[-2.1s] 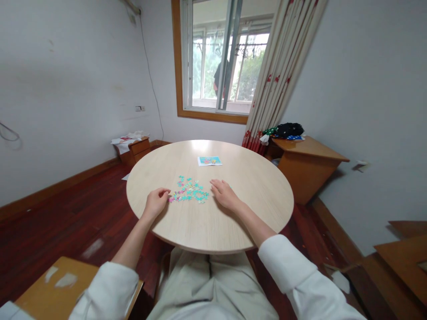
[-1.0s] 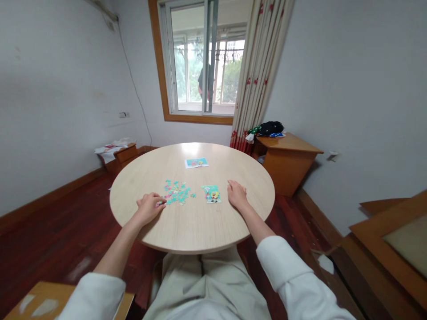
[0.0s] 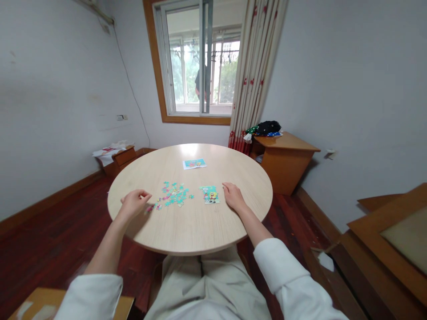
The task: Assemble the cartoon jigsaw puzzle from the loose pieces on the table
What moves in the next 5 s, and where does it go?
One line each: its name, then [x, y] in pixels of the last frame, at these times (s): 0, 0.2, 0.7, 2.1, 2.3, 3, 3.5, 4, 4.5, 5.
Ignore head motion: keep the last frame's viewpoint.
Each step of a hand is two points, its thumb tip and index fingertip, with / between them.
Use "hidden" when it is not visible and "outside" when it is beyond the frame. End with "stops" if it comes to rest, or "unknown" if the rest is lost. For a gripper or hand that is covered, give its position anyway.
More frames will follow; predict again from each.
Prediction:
left hand: [150, 195]/[148, 200] [141, 190]/[132, 200] [153, 210]/[150, 208] [168, 193]/[168, 196] [162, 192]/[162, 196] [158, 193]/[155, 196] [161, 193]/[156, 194] [156, 209]/[159, 207] stops

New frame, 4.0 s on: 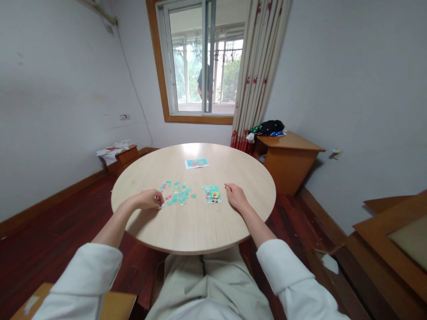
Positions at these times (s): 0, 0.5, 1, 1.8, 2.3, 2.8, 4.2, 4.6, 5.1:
pink and green puzzle piece: [161, 206] [162, 205] [163, 203] [198, 191] [202, 192] [205, 193] stops
left hand: [159, 208]/[162, 206] [159, 209]/[163, 208] [159, 208]/[163, 206] [200, 187]/[198, 188] [202, 190]/[202, 192] [203, 191]/[203, 193] [164, 176]/[162, 182] [159, 188]/[158, 190] [154, 196]/[154, 198]
right hand: [227, 187]/[223, 185] [227, 187]/[223, 185] [227, 187]/[223, 185] [228, 187]/[223, 185] [227, 187]/[223, 186] [217, 196]/[213, 191] stops

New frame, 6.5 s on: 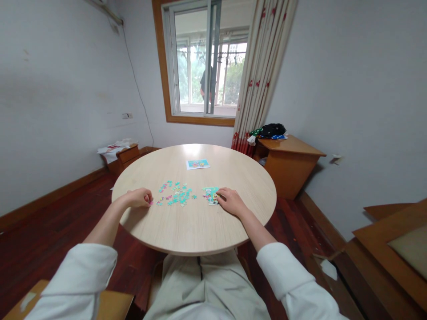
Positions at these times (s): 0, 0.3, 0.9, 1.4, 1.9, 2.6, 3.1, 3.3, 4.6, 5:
pink puzzle piece: [151, 203] [152, 203] [153, 190] [151, 188] [146, 193] hidden hidden hidden hidden hidden
multicolored puzzle piece: [159, 204] [159, 204] [159, 204] [159, 204] [159, 204] [159, 204] [182, 191] [189, 193] [193, 192] [193, 193]
left hand: [147, 205]/[150, 203] [148, 205]/[148, 204] [158, 192]/[156, 192] [154, 189]/[153, 187] [148, 191]/[146, 188] [160, 205]/[156, 204] [186, 192]/[183, 192] [195, 193]/[189, 192] [195, 194]/[193, 193] [196, 193]/[196, 191]

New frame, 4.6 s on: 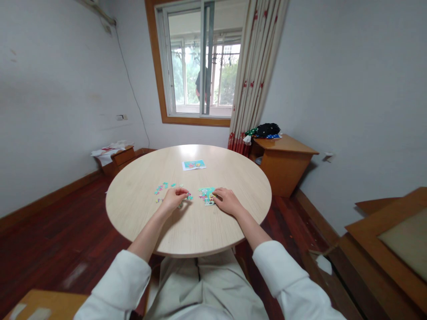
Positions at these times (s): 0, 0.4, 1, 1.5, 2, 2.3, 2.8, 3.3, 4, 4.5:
multicolored puzzle piece: [188, 194] [188, 194] [188, 193] [187, 193] [187, 192] [188, 193] [197, 188] [202, 191] stops
left hand: [190, 195]/[188, 194] [191, 194]/[191, 193] [191, 192]/[188, 192] [193, 193]/[186, 192] [190, 191]/[188, 194] [190, 194]/[189, 197] [195, 186]/[198, 185] [199, 191]/[203, 192] stops

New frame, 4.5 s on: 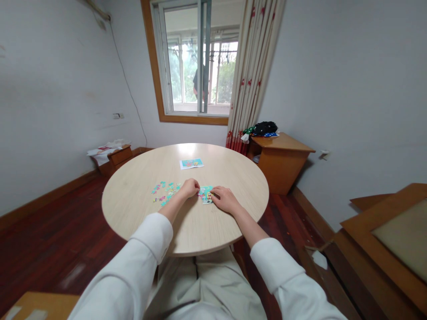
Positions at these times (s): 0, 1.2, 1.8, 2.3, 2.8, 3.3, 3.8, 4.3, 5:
left hand: [197, 190]/[200, 191] [195, 189]/[198, 189] [195, 194]/[199, 195] [195, 193]/[198, 196] [184, 185]/[185, 178] [180, 189]/[182, 179] [177, 193]/[173, 184] [177, 188]/[179, 182] [182, 190]/[182, 184]

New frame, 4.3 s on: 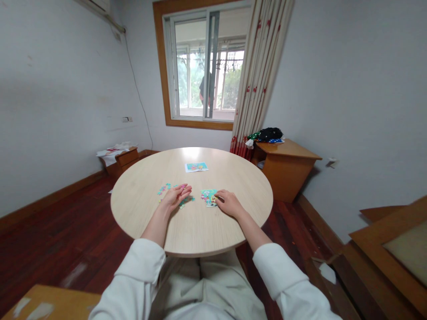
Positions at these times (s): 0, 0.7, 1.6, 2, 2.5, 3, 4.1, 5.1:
pink puzzle piece: [183, 188] [188, 190] [187, 190] [188, 188] [196, 193] [200, 197] stops
left hand: [184, 189]/[186, 183] [188, 191]/[188, 186] [189, 190]/[186, 187] [190, 190]/[186, 186] [198, 196]/[195, 193] [201, 199]/[199, 198] [198, 200]/[199, 199] [198, 201]/[200, 202]

